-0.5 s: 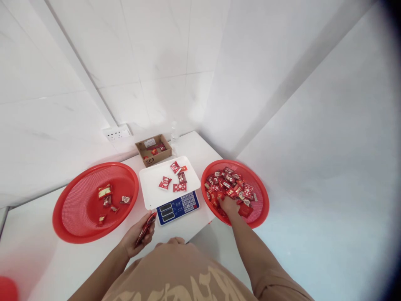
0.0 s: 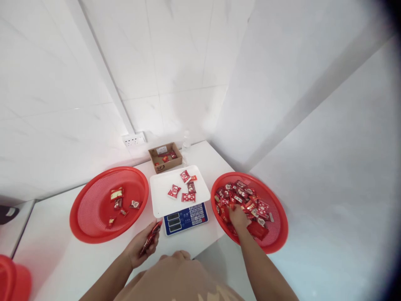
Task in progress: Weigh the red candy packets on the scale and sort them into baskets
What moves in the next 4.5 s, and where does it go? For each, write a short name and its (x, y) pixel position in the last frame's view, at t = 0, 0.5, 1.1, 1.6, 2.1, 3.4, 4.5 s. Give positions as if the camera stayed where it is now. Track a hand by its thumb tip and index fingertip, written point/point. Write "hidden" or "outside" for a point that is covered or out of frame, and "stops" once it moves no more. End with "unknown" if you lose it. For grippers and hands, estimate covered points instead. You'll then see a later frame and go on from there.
red plastic basket with a yellow packet: (110, 204) (110, 204) (110, 204) (110, 204) (107, 208) (73, 292) (6, 300)
handful of dark red candy packets: (151, 237) (157, 232) (187, 216) (206, 225) (241, 216) hidden hidden
left hand: (157, 219)/(157, 234) (161, 216)/(163, 225) (189, 221)/(190, 208) (185, 238)/(183, 212) (132, 226)/(128, 216) (49, 266)/(58, 250) unknown
right hand: (229, 207)/(231, 207) (193, 194)/(195, 190) (191, 206)/(180, 214) (205, 209)/(202, 216) (246, 211)/(243, 208) (232, 213)/(232, 212) (193, 202)/(194, 192)

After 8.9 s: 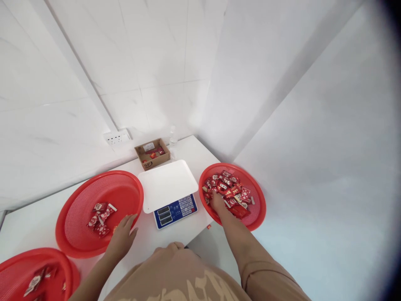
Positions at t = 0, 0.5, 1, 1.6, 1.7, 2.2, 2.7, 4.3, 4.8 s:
bunch of red and orange candy packets: hidden (217, 190) (166, 201) (159, 202) (159, 202) (162, 204) (168, 187) stops
left hand: (134, 226)/(137, 216) (143, 217)/(145, 208) (162, 195)/(169, 195) (153, 198)/(156, 198) (153, 198)/(156, 199) (162, 202)/(163, 202) (159, 194)/(156, 192) (159, 232)/(159, 228) (159, 236)/(161, 231)

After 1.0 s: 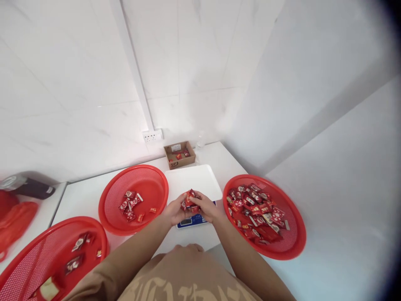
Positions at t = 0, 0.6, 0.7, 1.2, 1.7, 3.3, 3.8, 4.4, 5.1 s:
bunch of red and orange candy packets: (190, 201) (182, 200) (182, 200) (185, 203) (192, 187) stops
left hand: (188, 194)/(194, 195) (178, 195)/(181, 195) (178, 195)/(181, 196) (187, 201)/(187, 201) (184, 193)/(182, 190) (181, 229)/(180, 226) (180, 233)/(181, 228) (173, 225)/(176, 222) (141, 214)/(137, 203)
right hand: (190, 197)/(189, 193) (203, 181)/(201, 181) (202, 182)/(202, 180) (186, 205)/(186, 204) (204, 196)/(206, 190) unknown

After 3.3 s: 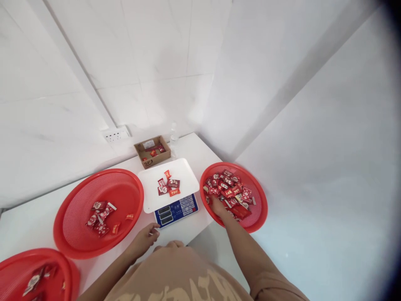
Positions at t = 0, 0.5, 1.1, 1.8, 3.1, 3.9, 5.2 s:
red plastic basket with a yellow packet: (30, 286) (30, 286) (30, 286) (30, 286) hidden (10, 236) (71, 249)
red plastic basket: (99, 212) (99, 212) (99, 212) (101, 214) (98, 243) stops
left hand: (160, 233)/(160, 228) (160, 236)/(161, 231) (151, 231)/(155, 226) (114, 228)/(108, 216) unknown

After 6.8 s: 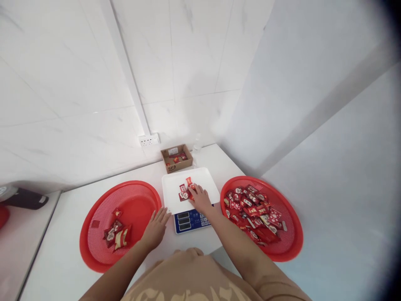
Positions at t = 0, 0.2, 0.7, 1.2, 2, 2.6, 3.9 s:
bunch of red and orange candy packets: (188, 191) (187, 191) (189, 191) (182, 204) (170, 212) (165, 214) (166, 208)
left hand: (161, 226)/(171, 215) (164, 226)/(172, 214) (186, 206)/(184, 196) (178, 198)/(184, 202) (168, 202)/(173, 202) (167, 204)/(169, 204) (168, 196)/(174, 197)
right hand: (191, 199)/(189, 188) (196, 194)/(191, 188) (198, 192)/(195, 190) (185, 197)/(182, 194) (180, 199)/(180, 188) (187, 189)/(183, 186) (166, 208)/(163, 199)

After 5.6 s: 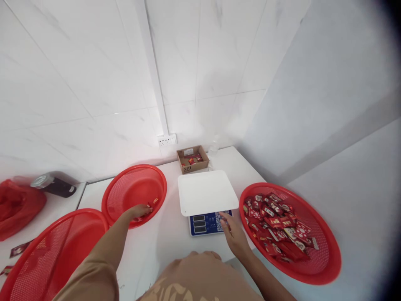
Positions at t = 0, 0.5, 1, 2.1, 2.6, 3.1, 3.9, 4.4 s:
red plastic basket: (135, 196) (138, 200) (142, 203) stops
bunch of red and orange candy packets: (148, 209) (151, 217) stops
few small red candy packets: hidden hidden hidden hidden (272, 212) (202, 219) (202, 218) (207, 194)
red candy packet: hidden hidden hidden hidden hidden (232, 205) (221, 190) (221, 190)
right hand: (222, 220)/(218, 214) (236, 216)/(232, 209) (257, 240)/(261, 225) unknown

